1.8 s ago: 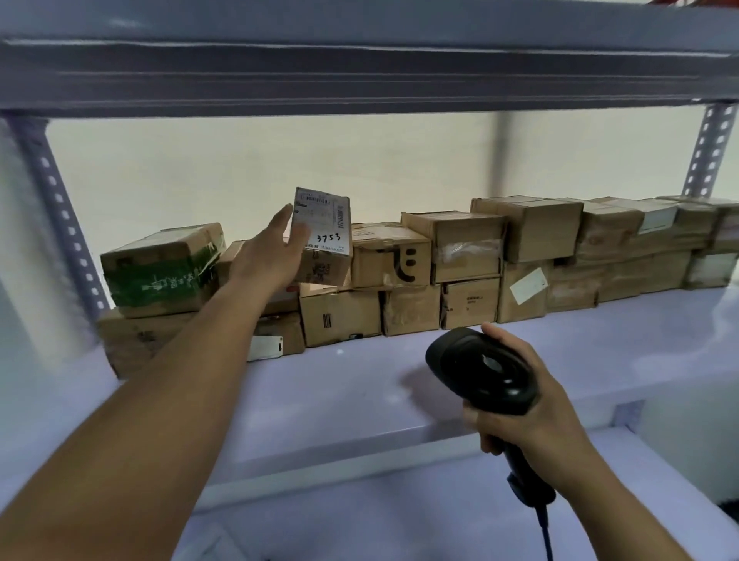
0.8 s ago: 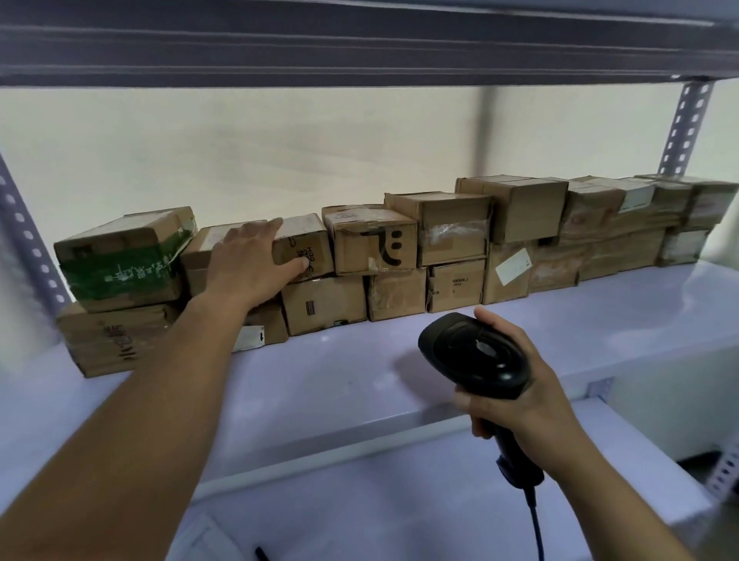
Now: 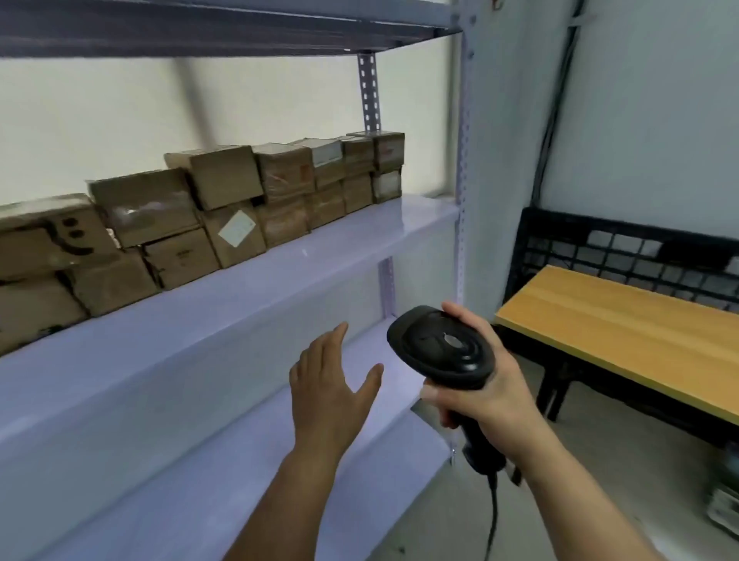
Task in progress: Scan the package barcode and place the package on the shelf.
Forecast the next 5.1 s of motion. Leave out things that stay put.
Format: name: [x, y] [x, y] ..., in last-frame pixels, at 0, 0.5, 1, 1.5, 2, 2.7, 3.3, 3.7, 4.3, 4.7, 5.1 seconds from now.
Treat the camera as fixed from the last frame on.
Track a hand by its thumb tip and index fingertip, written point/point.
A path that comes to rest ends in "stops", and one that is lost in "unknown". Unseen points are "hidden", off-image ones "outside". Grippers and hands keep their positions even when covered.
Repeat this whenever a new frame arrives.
black handheld barcode scanner: [450, 362] outside outside outside outside outside outside outside outside outside outside
cardboard box labeled 0836: hidden outside outside outside outside outside outside outside outside outside [714, 320]
left hand: [380, 364]/[344, 323] [701, 379]/[630, 330] outside outside outside outside outside outside outside outside outside/[719, 306]
right hand: [419, 397]/[439, 309] outside outside outside outside outside outside outside outside outside outside

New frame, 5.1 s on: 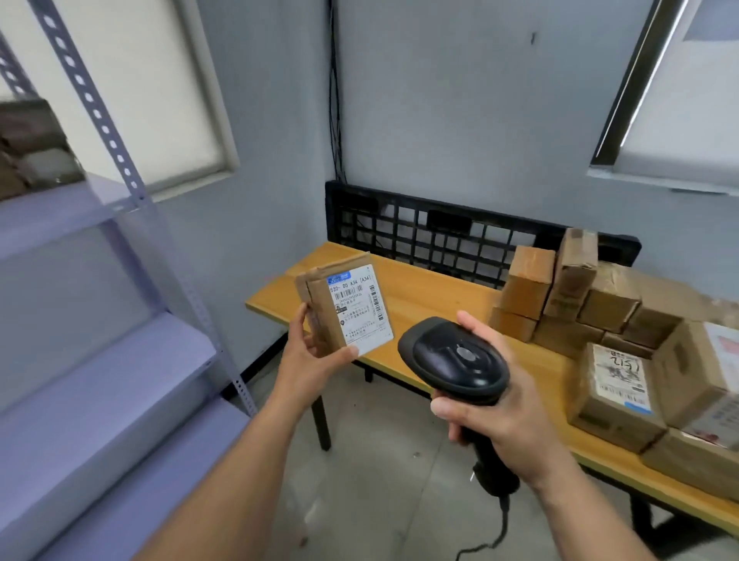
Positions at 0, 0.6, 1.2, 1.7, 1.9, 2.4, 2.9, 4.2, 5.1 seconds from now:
black handheld barcode scanner: [462, 376] [362, 384] [229, 299] [162, 208] [163, 202] [181, 189] [184, 191] [518, 324] outside
cardboard box labeled 0836: [345, 307] [216, 341] [61, 269] [34, 161] [46, 153] [69, 160] [74, 162] hidden hidden
cardboard box with red-printed white tape: [704, 379] [704, 379] [704, 379] [704, 379] [704, 379] [704, 379] [704, 379] [704, 379] [734, 379]
left hand: [364, 350]/[309, 299] [238, 383]/[163, 336] [109, 311]/[26, 284] [66, 191]/[15, 174] [74, 171]/[31, 163] [94, 164]/[55, 152] [104, 181]/[66, 154] [444, 322]/[420, 284] outside
right hand: [430, 415]/[453, 313] [328, 440]/[339, 320] [204, 340]/[205, 247] [148, 238]/[145, 167] [142, 230]/[153, 166] [169, 213]/[167, 155] [174, 215]/[172, 157] [479, 344]/[524, 272] outside

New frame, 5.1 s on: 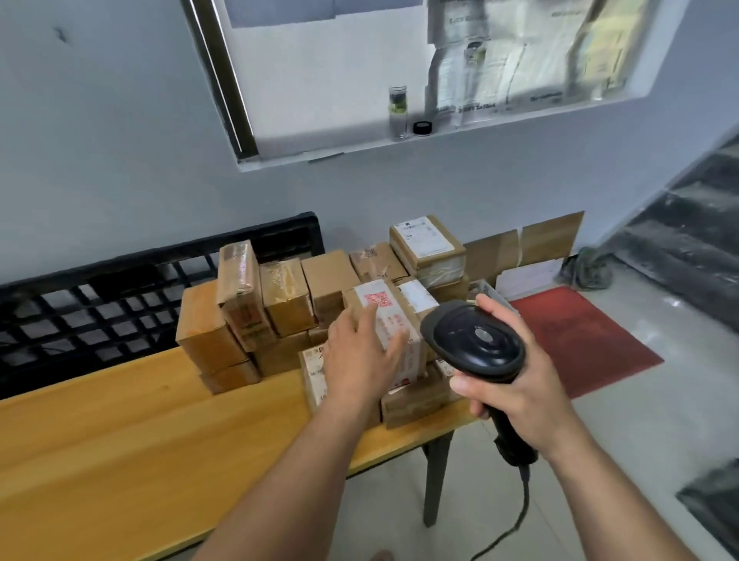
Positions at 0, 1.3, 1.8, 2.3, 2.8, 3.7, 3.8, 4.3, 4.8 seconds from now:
black handheld barcode scanner: [483, 356] [415, 422] [251, 516] outside outside hidden hidden hidden hidden
cardboard box with red-printed white tape: [385, 324] [244, 368] outside outside outside hidden hidden hidden hidden
left hand: [402, 324]/[371, 293] [255, 402]/[200, 348] [77, 481]/outside outside outside unknown
right hand: [448, 389]/[471, 300] [382, 467]/[399, 347] outside/[219, 397] outside/[16, 522] unknown

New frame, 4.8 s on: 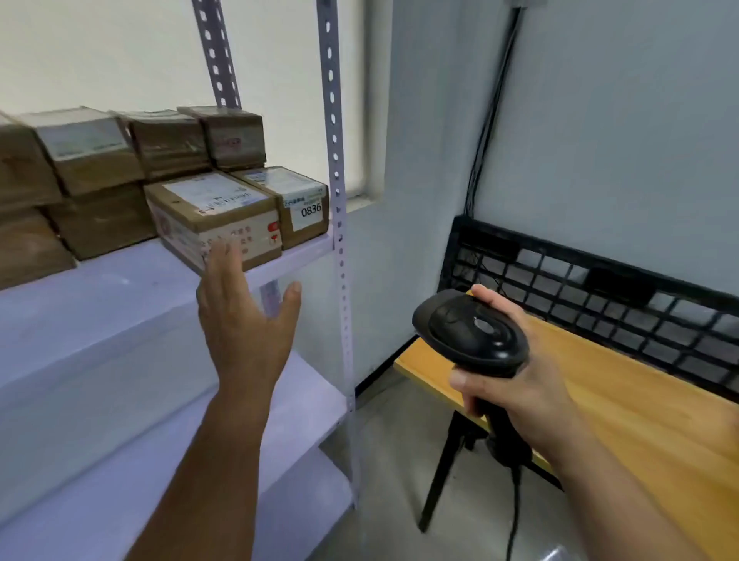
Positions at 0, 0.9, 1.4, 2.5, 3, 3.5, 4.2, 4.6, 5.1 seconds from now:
black handheld barcode scanner: [479, 349] outside outside hidden hidden hidden outside outside [721, 350]
small cardboard box with yellow tape: outside outside outside outside outside outside outside outside [483, 208]
left hand: [293, 277]/[229, 238] outside/[695, 446] outside outside outside outside outside outside [464, 238]/[426, 180]
right hand: [447, 390]/[467, 294] outside outside unknown

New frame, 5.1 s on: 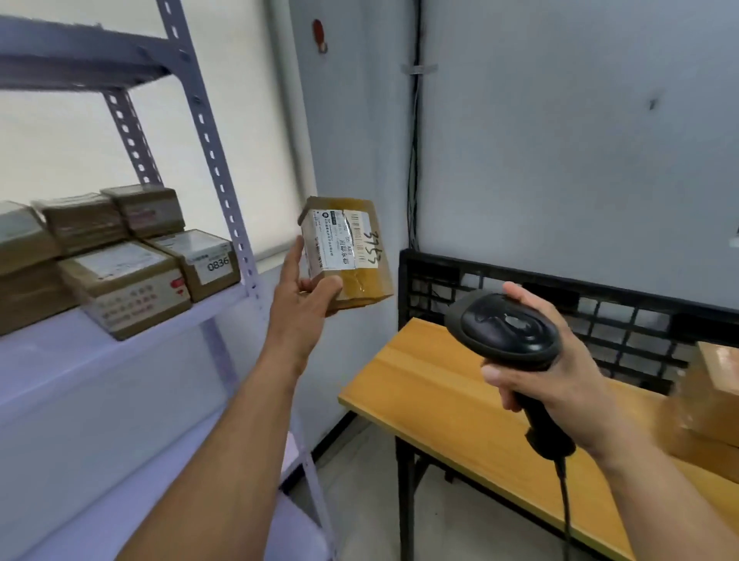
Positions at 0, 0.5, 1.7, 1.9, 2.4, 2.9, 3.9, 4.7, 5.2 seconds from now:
black handheld barcode scanner: [512, 346] [387, 302] [372, 307] [386, 316] [545, 382] outside outside outside outside
small cardboard box with yellow tape: [345, 252] [167, 222] [190, 226] [201, 227] stops
left hand: [332, 278]/[300, 235] [165, 222]/[112, 211] [198, 236]/[171, 214] [206, 242]/[157, 199] [359, 347]/[313, 310] [707, 512]/[629, 438] outside outside outside
right hand: [485, 382]/[502, 284] [368, 336]/[374, 254] [352, 337]/[366, 264] [367, 348]/[378, 271] [524, 428]/[522, 323] outside outside outside outside

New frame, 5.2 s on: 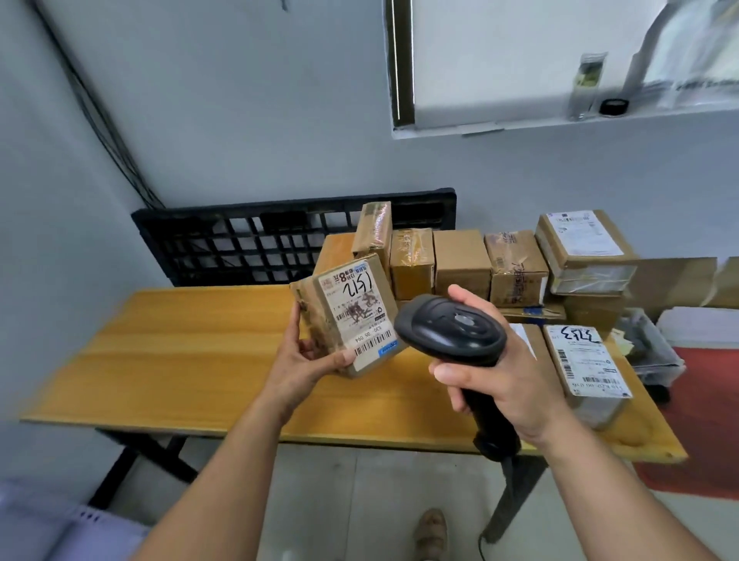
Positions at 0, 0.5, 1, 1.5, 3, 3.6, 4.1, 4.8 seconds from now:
black handheld barcode scanner: [460, 346] [410, 370] [249, 390] outside outside outside outside outside
cardboard box marked 2151: [350, 316] [288, 317] [143, 323] outside outside outside outside outside
left hand: [351, 360]/[302, 297] [296, 362]/[235, 294] [170, 369]/[97, 307] outside outside outside outside outside
right hand: [429, 380]/[446, 288] [381, 419]/[392, 301] [208, 453]/[245, 316] outside outside outside outside outside

